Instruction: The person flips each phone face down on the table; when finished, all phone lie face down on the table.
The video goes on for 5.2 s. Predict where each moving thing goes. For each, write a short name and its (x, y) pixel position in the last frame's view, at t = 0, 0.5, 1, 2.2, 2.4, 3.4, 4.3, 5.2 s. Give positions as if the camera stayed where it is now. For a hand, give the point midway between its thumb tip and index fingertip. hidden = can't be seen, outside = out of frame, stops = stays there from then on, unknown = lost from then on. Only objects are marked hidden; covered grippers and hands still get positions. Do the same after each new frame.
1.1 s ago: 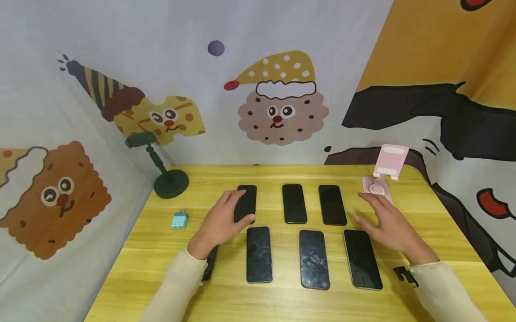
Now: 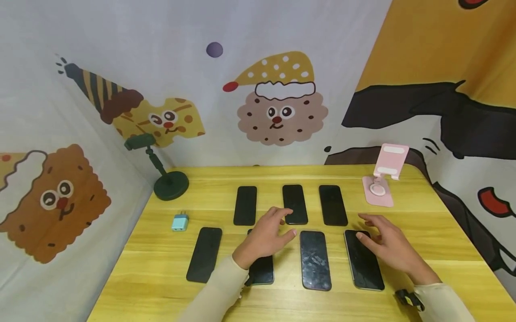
white smartphone: (364, 259) (364, 259) (364, 259) (363, 252) (364, 251) (374, 255) (376, 252) (372, 257)
left hand: (297, 222) (321, 233) (345, 244) (358, 241) (362, 242) (370, 246) (365, 244) (363, 252)
right hand: (360, 225) (368, 229) (377, 239) (371, 239) (370, 238) (375, 237) (388, 240) (386, 246)

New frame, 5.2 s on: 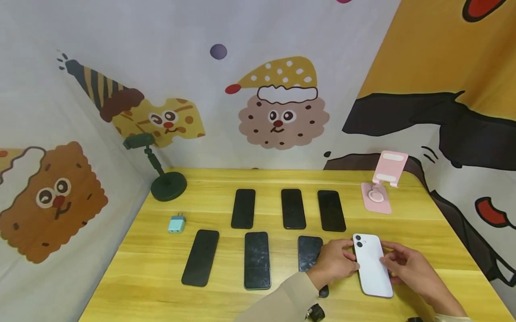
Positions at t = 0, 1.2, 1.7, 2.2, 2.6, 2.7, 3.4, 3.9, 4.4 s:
left hand: (361, 258) (360, 258) (351, 251) (324, 245) (305, 241) (303, 243) (300, 248) (312, 251) (318, 251)
right hand: (384, 252) (381, 251) (369, 242) (345, 236) (333, 240) (330, 244) (323, 251) (318, 251) (317, 249)

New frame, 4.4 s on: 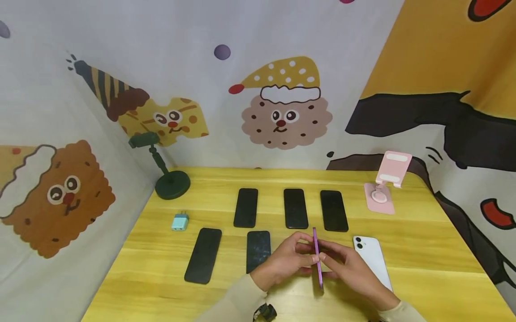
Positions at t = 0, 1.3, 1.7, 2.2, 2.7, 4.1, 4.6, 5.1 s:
pink smartphone: (318, 258) (327, 258) (329, 261) (327, 260) (325, 262) (327, 258) stops
left hand: (319, 251) (320, 252) (320, 253) (317, 251) (316, 249) (306, 244) (281, 237) (253, 236)
right hand: (318, 249) (339, 249) (339, 250) (336, 254) (335, 256) (320, 243) (293, 236) (273, 235)

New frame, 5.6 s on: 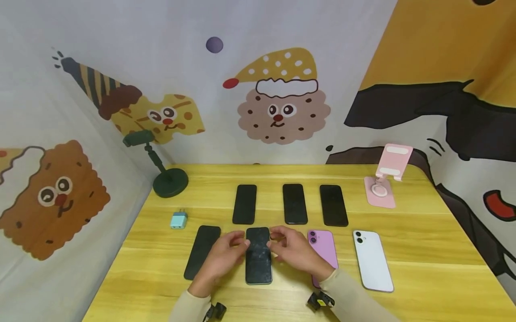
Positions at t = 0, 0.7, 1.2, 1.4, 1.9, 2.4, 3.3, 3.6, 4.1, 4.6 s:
light blue smartphone: (258, 256) (259, 255) (261, 254) (263, 254) (270, 256) (272, 255) (272, 250) (271, 252) (272, 255) (274, 257)
left hand: (248, 239) (249, 238) (256, 234) (261, 234) (271, 239) (273, 241) (264, 238) (263, 239) (263, 244) (265, 246)
right hand: (268, 238) (268, 242) (267, 242) (266, 242) (268, 239) (275, 237) (282, 235) (282, 237) (282, 241) (283, 245)

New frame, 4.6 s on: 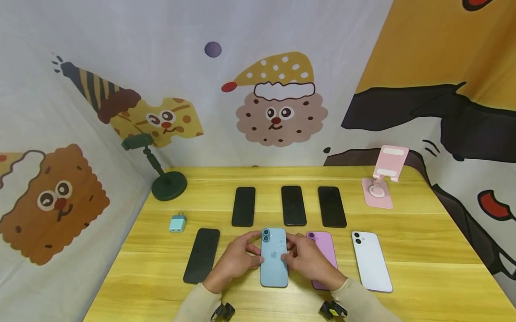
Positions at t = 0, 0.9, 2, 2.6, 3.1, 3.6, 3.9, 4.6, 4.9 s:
black smartphone: (202, 256) (202, 256) (202, 256) (202, 256) (202, 256) (200, 256) (200, 255) (210, 254) (215, 254)
left hand: (265, 248) (265, 250) (224, 240) (198, 239) (194, 239) (194, 238) (194, 238) (213, 235) (216, 237)
right hand: (282, 247) (284, 246) (254, 239) (228, 238) (218, 244) (214, 246) (213, 247) (214, 238) (215, 238)

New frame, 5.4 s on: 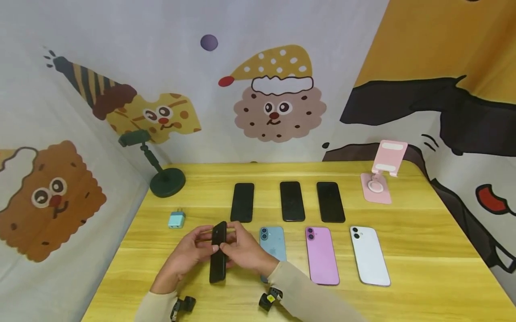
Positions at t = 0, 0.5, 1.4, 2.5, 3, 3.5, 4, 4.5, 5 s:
left hand: (216, 237) (214, 233) (217, 240) (219, 243) (222, 231) (225, 212) (231, 200) (231, 195) (240, 193)
right hand: (223, 235) (229, 234) (232, 240) (237, 239) (239, 230) (248, 207) (253, 197) stops

